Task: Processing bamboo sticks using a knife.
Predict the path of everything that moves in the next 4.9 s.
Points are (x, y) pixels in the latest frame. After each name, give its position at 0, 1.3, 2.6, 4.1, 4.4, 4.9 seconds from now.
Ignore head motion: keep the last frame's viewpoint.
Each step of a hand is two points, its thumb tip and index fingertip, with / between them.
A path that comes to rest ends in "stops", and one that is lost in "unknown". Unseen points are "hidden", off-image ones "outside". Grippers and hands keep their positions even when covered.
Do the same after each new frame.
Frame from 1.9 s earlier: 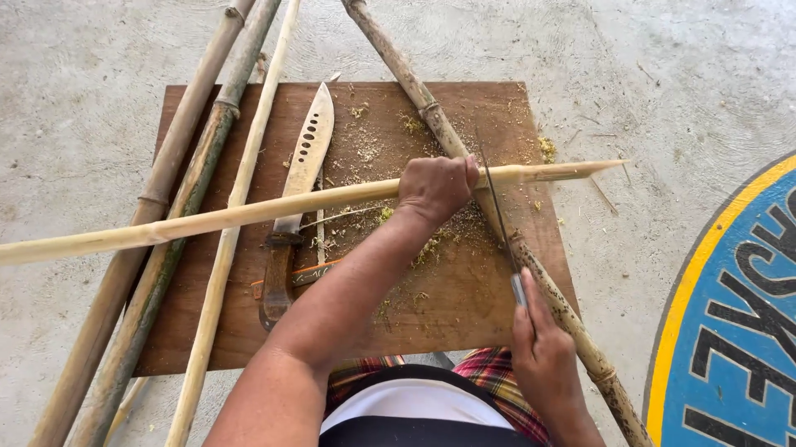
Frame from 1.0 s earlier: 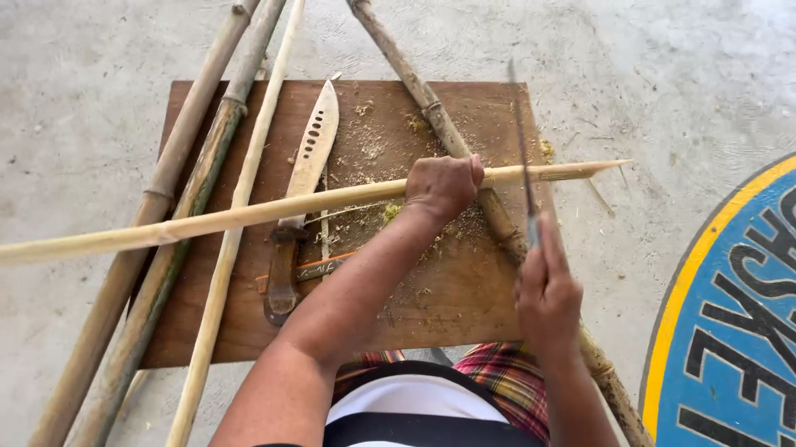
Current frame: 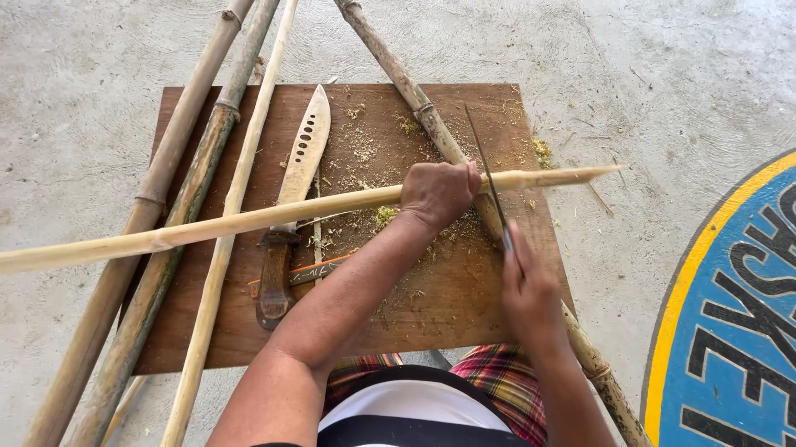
peeled pale bamboo stick: (286, 212) (287, 202) (280, 197) (279, 201) (279, 202) (287, 156)
small hand saw with grey handle: (495, 196) (502, 257) (512, 250) (487, 214) (490, 221) (537, 164)
left hand: (479, 173)/(452, 186) (460, 146)/(438, 164) (453, 137)/(435, 168) (458, 149)/(439, 178) (459, 151)/(442, 175) (500, 194)/(470, 208)
right hand: (509, 253)/(514, 221) (516, 336)/(526, 300) (525, 313)/(536, 272) (501, 280)/(508, 247) (502, 291)/(510, 258) (541, 214)/(549, 181)

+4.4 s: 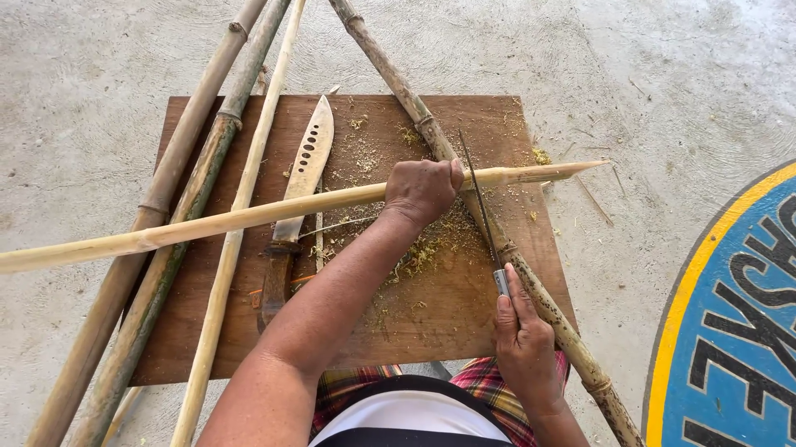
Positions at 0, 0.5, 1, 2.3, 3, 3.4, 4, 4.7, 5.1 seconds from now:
peeled pale bamboo stick: (280, 209) (290, 163) (296, 185) (294, 181) (292, 180) (279, 184) (277, 191) (264, 189) (272, 189)
small hand saw with grey handle: (489, 231) (534, 177) (524, 231) (494, 218) (479, 194) (481, 204) (596, 190) (499, 169) (499, 169)
left hand: (459, 162)/(441, 185) (498, 204)/(469, 218) (489, 189)/(466, 184) (465, 161)/(442, 184) (459, 160)/(443, 182) (462, 164)/(445, 184) (466, 182)/(446, 203) (463, 177)/(442, 208) (470, 187)/(448, 218)
right hand: (500, 300)/(508, 267) (539, 225)/(546, 193) (525, 312)/(536, 275) (498, 287)/(505, 255) (480, 248)/(488, 216) (484, 254)/(492, 225) (595, 230)/(602, 200) (520, 217)/(526, 192) (530, 238)/(543, 213)

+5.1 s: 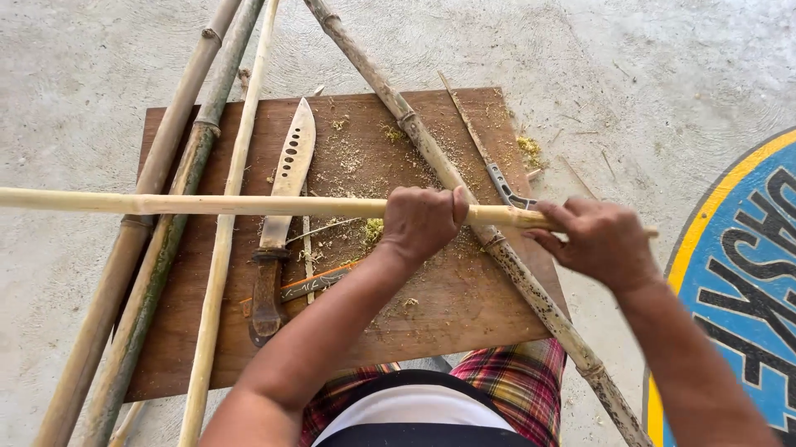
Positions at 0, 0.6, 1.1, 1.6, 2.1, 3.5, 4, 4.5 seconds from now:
peeled pale bamboo stick: (261, 205) (254, 220) (250, 225) (233, 234) (222, 234) (331, 152) (447, 230) (548, 206)
short pointed bamboo offcut: hidden (535, 218) (623, 181) hidden hidden hidden hidden hidden
left hand: (461, 189)/(441, 221) (457, 154)/(438, 196) (459, 192)/(436, 229) (439, 200)/(430, 204) (372, 235)/(354, 218) (419, 218)/(407, 214) (350, 180)/(332, 175) (431, 149)/(411, 145)
right hand: (524, 236)/(536, 210) (526, 237)/(551, 214) (610, 186)/(651, 154) (444, 251)/(452, 180) (505, 201)/(483, 211) (513, 389)/(524, 362) (735, 374)/(736, 354) (645, 240)/(664, 231)

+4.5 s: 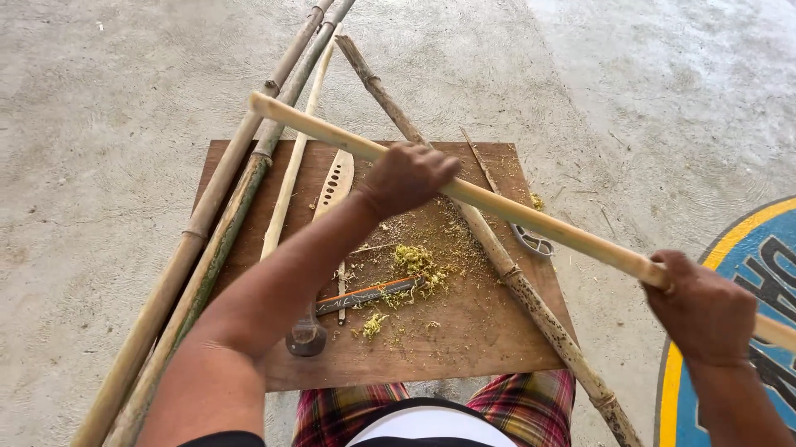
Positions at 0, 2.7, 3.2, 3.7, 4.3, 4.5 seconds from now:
peeled pale bamboo stick: (560, 232) (540, 132) (628, 328) hidden hidden hidden
right hand: (649, 270)/(667, 262) (645, 279)/(661, 278) (624, 382)/(624, 391) outside (603, 240)/(603, 214) (565, 263)/(561, 240)

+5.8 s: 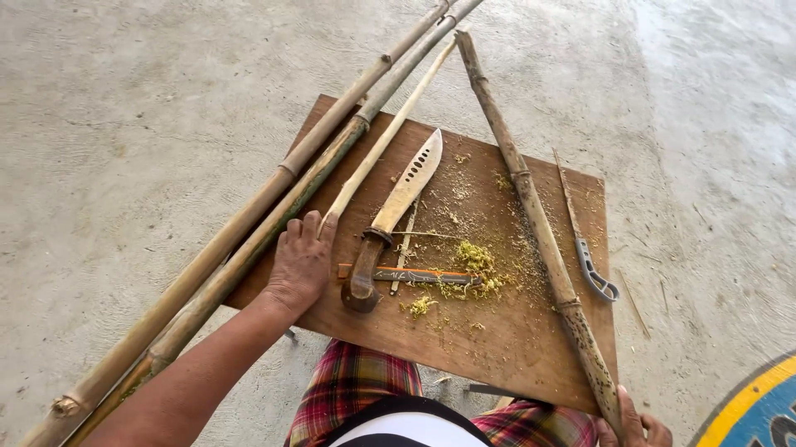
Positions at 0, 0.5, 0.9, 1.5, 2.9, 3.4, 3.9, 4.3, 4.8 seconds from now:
dark-speckled bamboo pole: (540, 231) (537, 229) (535, 226) (532, 223) hidden hidden (674, 217) (445, 242) (416, 222)
smooth tan bamboo pole: (251, 211) (253, 211) (234, 194) (234, 191) (398, 193) (418, 230) (426, 246) (451, 245) (436, 250)
left hand: (320, 245)/(329, 208) (254, 198)/(239, 199) (230, 170)/(233, 197) (259, 200)/(245, 198) (423, 197)/(406, 198) (434, 243)/(418, 241) (432, 269)/(418, 245) (435, 277)/(447, 249) (332, 219)/(315, 205)
right hand: (598, 423)/(623, 392) (593, 413)/(613, 382) (589, 411)/(611, 379) (581, 405)/(609, 375) unknown

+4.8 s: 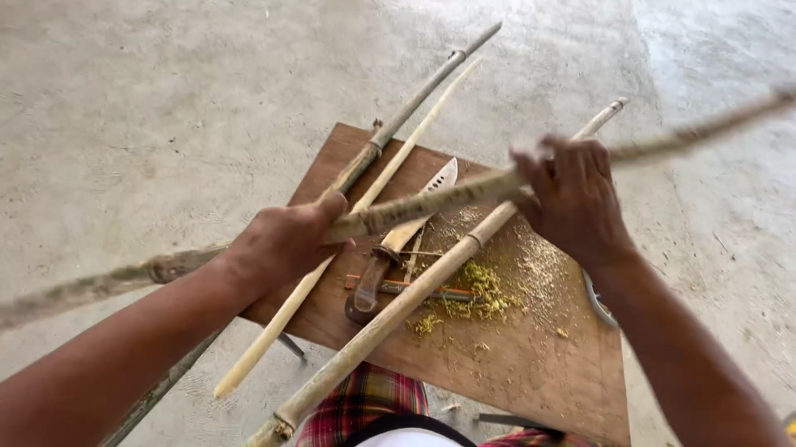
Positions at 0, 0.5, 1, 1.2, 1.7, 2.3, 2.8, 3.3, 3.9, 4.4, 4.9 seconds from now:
small hand saw with grey handle: (592, 288) (592, 288) (592, 288) (592, 288) (592, 288) (592, 288) (633, 232) (625, 233) (510, 214) (428, 215) (413, 225)
dark-speckled bamboo pole: (417, 206) (309, 154) (335, 170) (344, 170) (399, 160) stops
large knife with perforated blade: (400, 233) (400, 233) (400, 233) (400, 233) (400, 233) (391, 205) (399, 198) (399, 198) (399, 198) (399, 198) (390, 207)
thin pale bamboo stick: (354, 211) (354, 211) (354, 211) (354, 211) (364, 203) (368, 203) (362, 209) stops
thin flat blade strip: (414, 255) (414, 255) (414, 255) (414, 255) (414, 255) (414, 255) (414, 255) (422, 218) (412, 220) (413, 202) (411, 222)
left hand: (349, 230)/(333, 217) (309, 155)/(295, 165) (335, 184)/(314, 181) (340, 185)/(321, 173) (367, 196)/(356, 187) (381, 247)/(386, 223) (419, 257)/(404, 237) (413, 251)/(409, 220) (415, 235)/(407, 230) (408, 222)/(405, 218) (362, 261)/(364, 225)
right hand: (512, 183)/(528, 153) (566, 299)/(577, 266) (572, 346)/(584, 316) (563, 344)/(576, 316) (576, 325)/(603, 301) (577, 321)/(595, 304) (580, 302)/(598, 301) (562, 295)/(573, 289) (476, 264)/(478, 259) (390, 260)/(401, 249) (386, 317)/(382, 293)

